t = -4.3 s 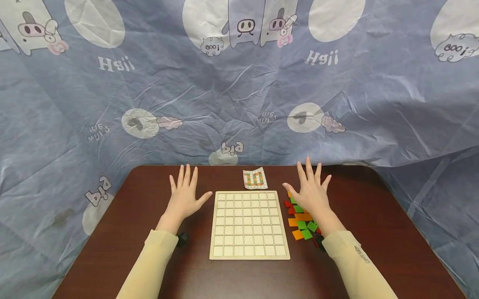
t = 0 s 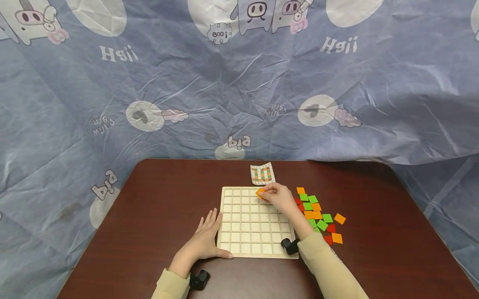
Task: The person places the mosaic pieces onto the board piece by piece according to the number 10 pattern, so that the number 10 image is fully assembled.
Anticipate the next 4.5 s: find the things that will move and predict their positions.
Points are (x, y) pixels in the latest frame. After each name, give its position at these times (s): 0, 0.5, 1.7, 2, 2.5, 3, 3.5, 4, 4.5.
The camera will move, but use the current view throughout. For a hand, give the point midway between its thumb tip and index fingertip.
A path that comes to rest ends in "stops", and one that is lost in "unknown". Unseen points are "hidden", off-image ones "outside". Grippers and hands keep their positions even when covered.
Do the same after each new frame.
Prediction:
orange square mosaic tile: (260, 193) (233, 196) (227, 200) stops
right hand: (267, 193) (239, 194) (234, 199) (234, 200) (264, 188) (324, 195) (343, 211) (344, 220) (346, 221)

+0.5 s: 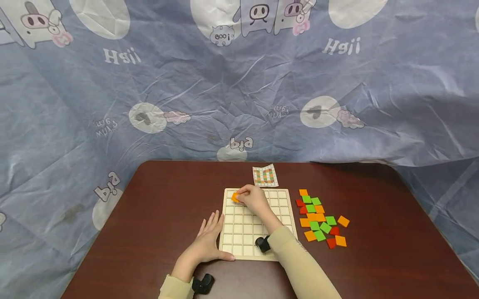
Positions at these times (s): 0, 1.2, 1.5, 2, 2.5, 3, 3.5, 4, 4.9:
orange square mosaic tile: (344, 221) (344, 221) (344, 221) (344, 221) (344, 221) (344, 221) (343, 220) (344, 220) (317, 201)
right hand: (241, 196) (237, 201) (236, 202) (266, 190) (327, 197) (346, 213) (347, 222) (349, 223) (323, 201)

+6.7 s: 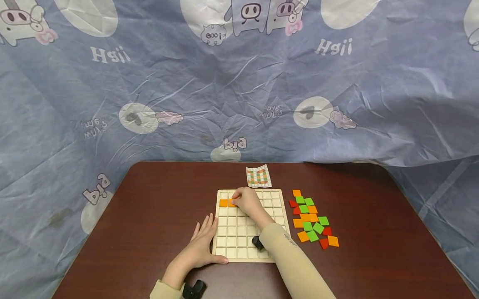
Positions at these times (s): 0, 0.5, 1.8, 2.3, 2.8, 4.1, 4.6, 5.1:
orange square mosaic tile: (312, 209) (312, 209) (312, 209) (312, 209) (311, 208) (284, 198) (247, 200) (233, 210)
right hand: (236, 202) (238, 200) (315, 198) (318, 208) (318, 211) (292, 200) (254, 200) (238, 208)

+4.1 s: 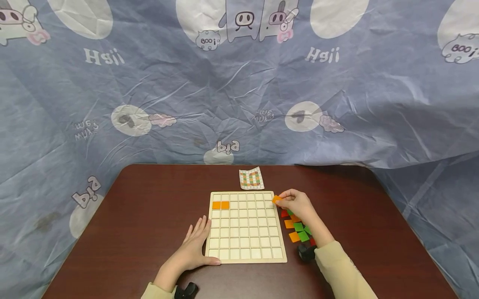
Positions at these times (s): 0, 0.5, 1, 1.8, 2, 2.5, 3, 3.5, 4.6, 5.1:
orange square mosaic tile: (276, 199) (240, 201) (226, 211) stops
green square mosaic tile: (315, 222) (315, 222) (315, 222) (315, 222) (315, 222) (315, 222) (315, 222) (315, 222) (318, 224) (306, 211)
right hand: (284, 200) (247, 201) (231, 209) (231, 213) (231, 212) (251, 201) (299, 201) (317, 214) (321, 224) (311, 211)

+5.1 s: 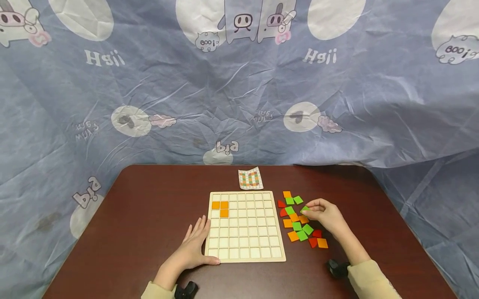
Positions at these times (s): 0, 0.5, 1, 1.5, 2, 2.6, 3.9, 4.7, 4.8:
green square mosaic tile: (305, 210) (270, 206) (236, 213) (224, 219) stops
right hand: (309, 210) (276, 204) (241, 211) (229, 217) (228, 221) (232, 215) (306, 214) (308, 221) (309, 222)

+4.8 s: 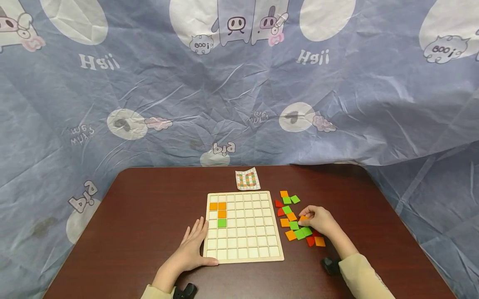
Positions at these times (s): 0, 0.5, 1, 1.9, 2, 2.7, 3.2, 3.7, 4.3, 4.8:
orange square mosaic tile: (303, 218) (300, 209) (280, 199) (229, 220) (226, 224) (222, 232) stops
right hand: (305, 220) (301, 211) (282, 199) (231, 220) (228, 223) (227, 231) (227, 232) (249, 212) (284, 201) (298, 209)

